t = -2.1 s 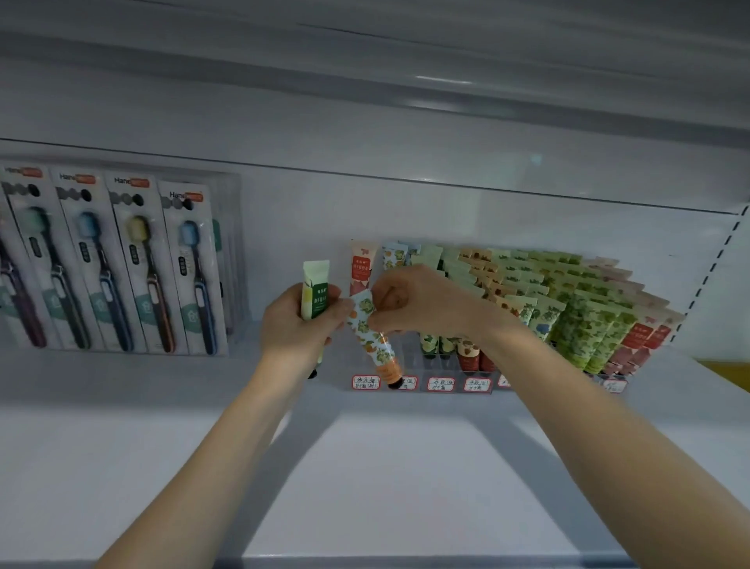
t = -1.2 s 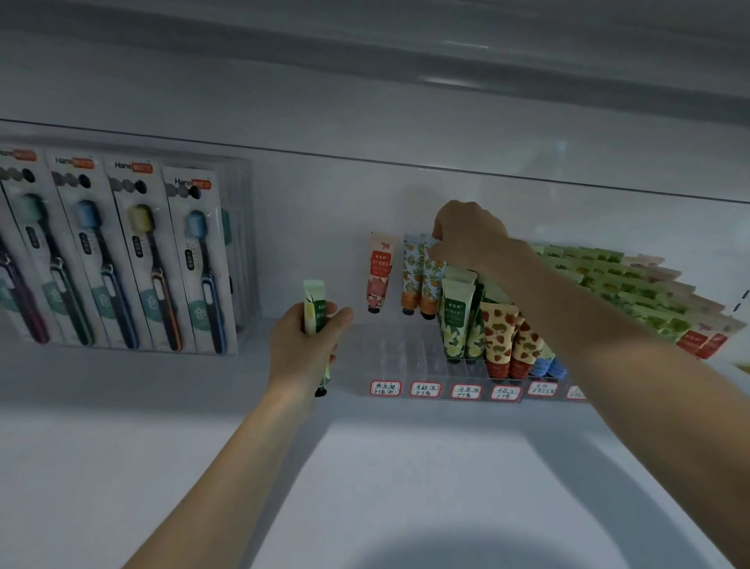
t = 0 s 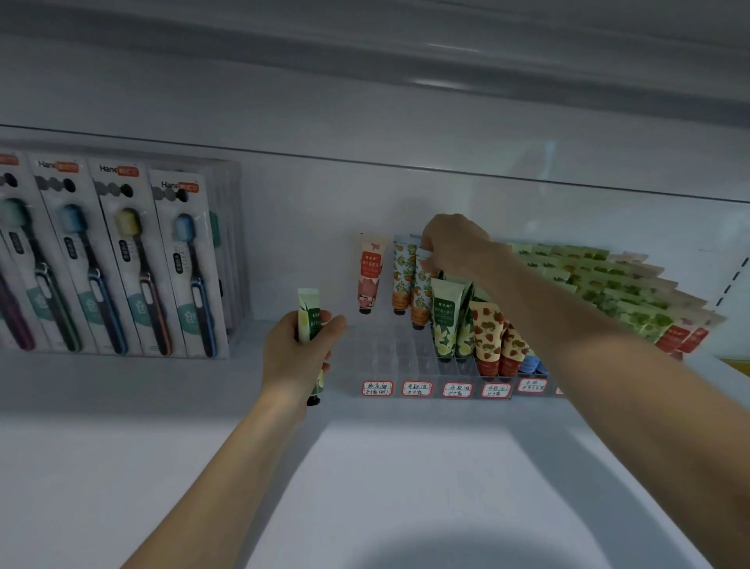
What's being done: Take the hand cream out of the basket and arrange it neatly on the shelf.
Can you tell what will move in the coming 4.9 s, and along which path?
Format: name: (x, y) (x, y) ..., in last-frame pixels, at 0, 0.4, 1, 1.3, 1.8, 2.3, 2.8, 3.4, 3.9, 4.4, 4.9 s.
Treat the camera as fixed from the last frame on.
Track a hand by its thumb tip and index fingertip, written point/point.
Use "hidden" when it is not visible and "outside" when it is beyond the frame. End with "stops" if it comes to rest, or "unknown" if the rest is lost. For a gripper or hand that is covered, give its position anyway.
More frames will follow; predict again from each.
light blue hand cream tube with orange print: (422, 290) (422, 288) (437, 297) stops
pale green hand cream tube with dark green label: (309, 334) (317, 337) (368, 339) (385, 337) (479, 327) (477, 333) stops
left hand: (338, 316)/(333, 321) (337, 310)/(335, 323) (382, 311)/(390, 315) (400, 314)/(391, 314) (448, 466)/(424, 433) (442, 462)/(425, 435) (443, 466)/(421, 440) (441, 466)/(420, 437) (443, 467)/(423, 439) (441, 464)/(418, 441) (444, 465)/(424, 437)
right hand: (428, 259)/(429, 248) (422, 255)/(428, 245) (381, 265)/(376, 276) (398, 300)/(406, 290) (487, 293)/(495, 293) (489, 289)/(491, 297) (490, 294)/(495, 302) (508, 296)/(520, 306) (493, 298)/(521, 311) (486, 293)/(500, 299) (492, 290)/(500, 298)

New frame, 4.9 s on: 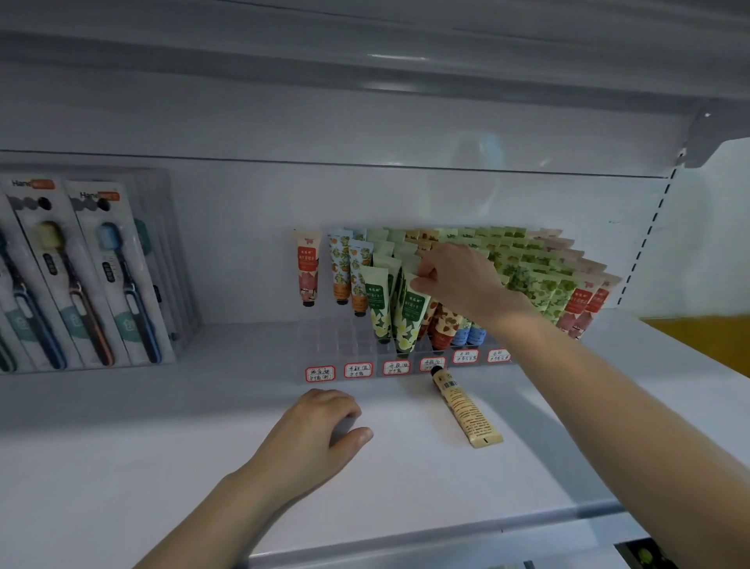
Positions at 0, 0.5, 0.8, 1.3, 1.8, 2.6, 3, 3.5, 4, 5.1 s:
beige hand cream tube with brown nut print: (466, 409) (466, 409) (466, 409) (466, 409) (465, 410) (478, 330) (448, 320) (432, 316) (428, 315) (425, 316)
left hand: (372, 431)/(364, 413) (372, 431)/(362, 414) (371, 431)/(363, 414) (371, 433)/(362, 414) (371, 430)/(356, 418) (374, 429)/(358, 418) (371, 429)/(355, 423) stops
right hand: (415, 271)/(424, 278) (402, 271)/(413, 278) (407, 270)/(419, 278) (404, 265)/(417, 273) (466, 373)/(439, 370) (467, 333)/(468, 322) (444, 321)/(458, 327) (432, 313)/(444, 310) (439, 311)/(446, 323) (438, 291)/(441, 286)

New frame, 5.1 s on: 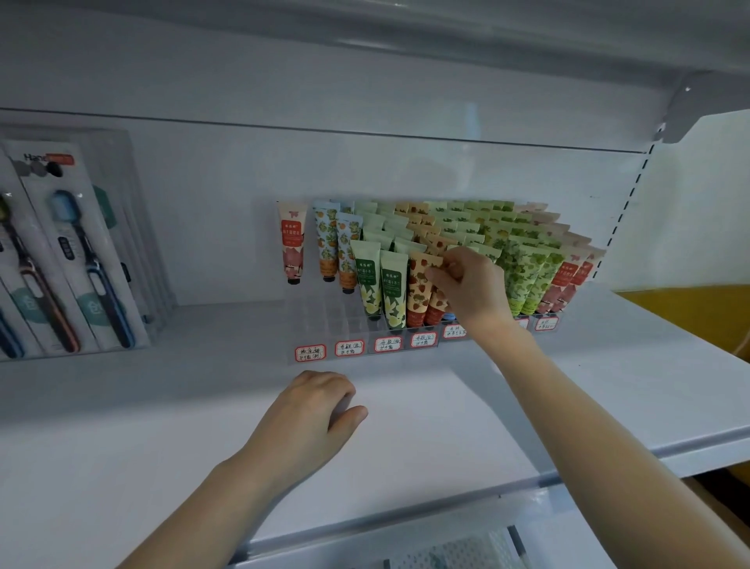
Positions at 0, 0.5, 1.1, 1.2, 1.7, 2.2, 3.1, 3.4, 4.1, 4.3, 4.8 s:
yellow-green hand cream tube: hidden hidden (335, 562) (335, 562) (335, 562) (335, 562) (324, 545) (328, 541) outside outside outside
yellow-green hand cream tube: hidden hidden (297, 553) (297, 553) (297, 553) (297, 553) hidden hidden (254, 568) outside outside
left hand: (364, 407)/(345, 403) (368, 402)/(343, 408) (372, 436)/(349, 431) (361, 503)/(339, 489) outside outside outside/(303, 540) outside/(303, 538) outside outside outside
right hand: (431, 265)/(433, 261) (435, 266)/(442, 268) (439, 373)/(443, 368) (430, 420)/(434, 416) outside outside outside/(332, 559) outside/(332, 556) outside outside outside

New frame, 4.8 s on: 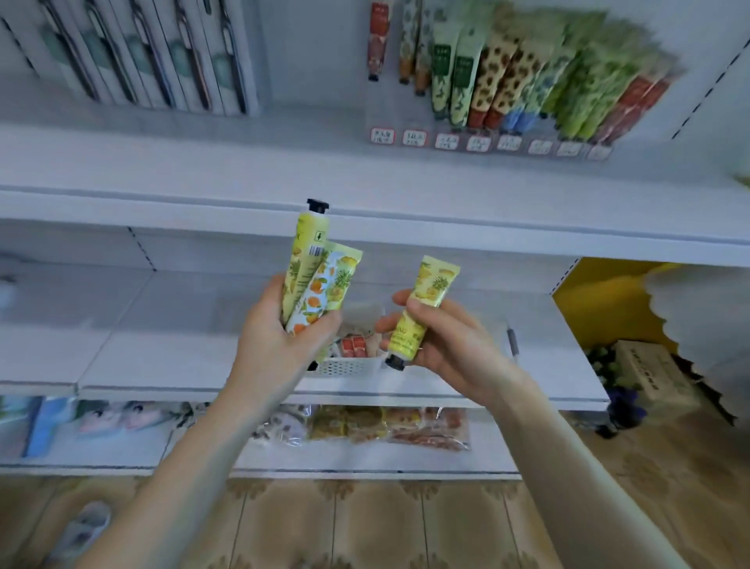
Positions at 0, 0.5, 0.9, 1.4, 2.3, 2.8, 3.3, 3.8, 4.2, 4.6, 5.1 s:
yellow-green hand cream tube: (420, 312) (458, 194) (560, 116) (640, 36) outside (574, 10) (564, 46) (569, 43) (570, 41) stops
yellow-green hand cream tube: (336, 287) (374, 142) (451, 81) (504, 70) (508, 55) (489, 63) (501, 55) (497, 61) (503, 62) (508, 63) (509, 63)
yellow-green hand cream tube: (305, 258) (334, 93) (426, 32) (483, 28) (492, 12) (472, 19) (485, 11) (480, 20) (487, 23) (494, 25) (494, 25)
light blue hand cream tube with orange print: (313, 299) (345, 150) (428, 77) (484, 66) (492, 51) (473, 56) (485, 49) (481, 56) (488, 59) (494, 59) (495, 60)
left hand: (344, 310)/(323, 294) (382, 167)/(361, 141) (458, 94)/(444, 65) (514, 80)/(498, 58) (522, 66)/(504, 44) (494, 68)/(486, 47) (517, 66)/(498, 44) (494, 71)/(500, 47) (513, 71)/(492, 54) (528, 69)/(491, 61) (531, 69)/(493, 63)
right hand: (394, 312)/(391, 303) (442, 201)/(447, 189) (563, 99)/(564, 105) outside/(666, 27) outside outside (565, 15)/(565, 19) (576, 3)/(580, 13) outside/(567, 11) (560, 14)/(562, 21) (559, 15)/(560, 22)

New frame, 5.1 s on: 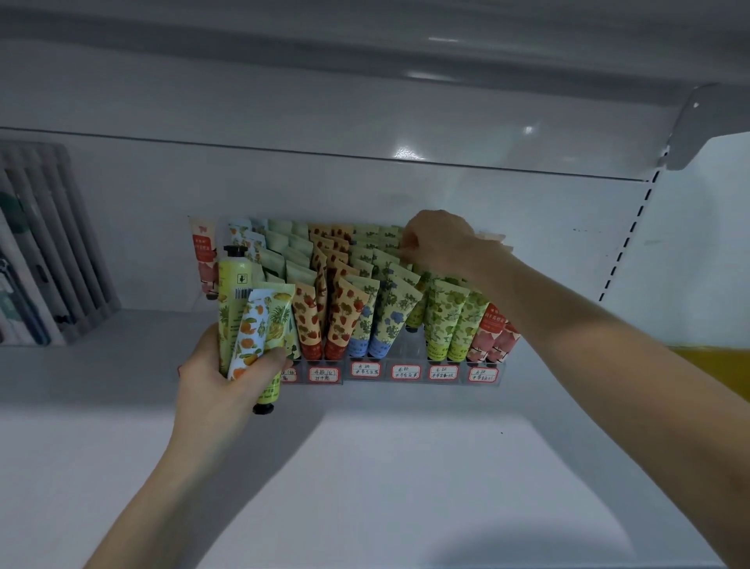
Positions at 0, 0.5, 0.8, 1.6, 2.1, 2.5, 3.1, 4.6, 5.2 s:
yellow-green hand cream tube: (407, 270) (404, 292) (401, 308) stops
yellow-green hand cream tube: (274, 340) (272, 339) (272, 343) (317, 334) (434, 272) (436, 236) (418, 296) (420, 311) (420, 311)
yellow-green hand cream tube: (233, 307) (228, 308) (229, 310) (276, 291) (300, 289) (306, 299) (294, 304) (322, 312) (362, 277)
light blue hand cream tube with orange print: (250, 340) (245, 340) (246, 343) (288, 328) (320, 324) (326, 329) (316, 332) (340, 341) (335, 338)
left hand: (287, 358)/(270, 330) (287, 356)/(264, 331) (284, 357)/(267, 335) (339, 348)/(312, 316) (356, 333)/(337, 313) (353, 332)/(336, 332) (348, 339)/(325, 332) (373, 350)/(345, 338) (370, 348)/(335, 297)
right hand: (398, 244)/(405, 247) (392, 296)/(395, 269) (378, 289)/(374, 257) (371, 242)/(367, 250) (449, 227)/(450, 236) (463, 192)/(466, 209) (422, 242)/(424, 253) (412, 208)/(410, 217) (394, 237)/(387, 243)

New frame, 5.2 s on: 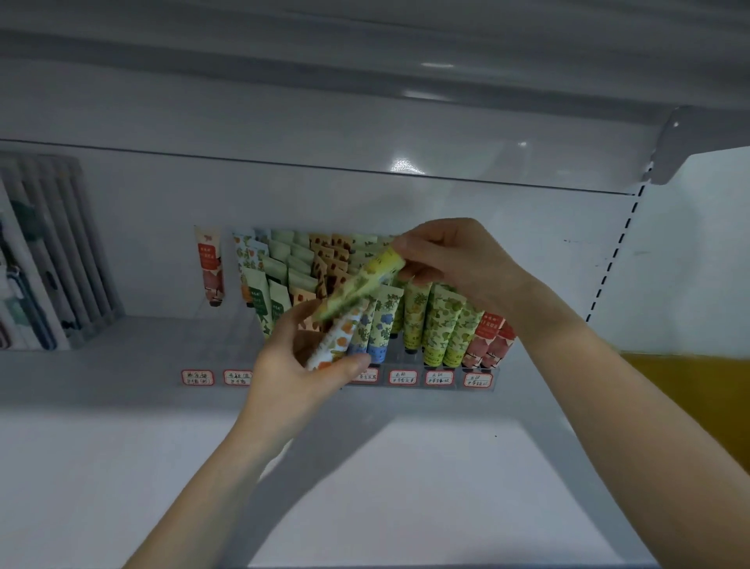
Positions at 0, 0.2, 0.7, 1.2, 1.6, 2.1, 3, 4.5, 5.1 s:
yellow-green hand cream tube: (361, 284) (348, 277) (383, 326) (447, 254) (413, 256) (401, 302) (399, 308) hidden hidden
light blue hand cream tube with orange print: (335, 341) (271, 307) (316, 289) (300, 330) (300, 344) (294, 346) (304, 350) (239, 263) (243, 280)
left hand: (368, 351)/(335, 303) (316, 298)/(306, 303) (351, 293)/(348, 293) (335, 326)/(329, 328) (333, 341)/(327, 342) (326, 342)/(320, 342) (338, 347)/(332, 346) (165, 415)/(143, 417) (173, 410)/(158, 397)
right hand: (391, 246)/(385, 252) (401, 269)/(393, 257) (377, 275)/(373, 259) (472, 216)/(469, 230) (435, 215)/(433, 229) (412, 258)/(412, 268) (397, 275)/(403, 271) (239, 224)/(252, 235) (248, 235)/(253, 234)

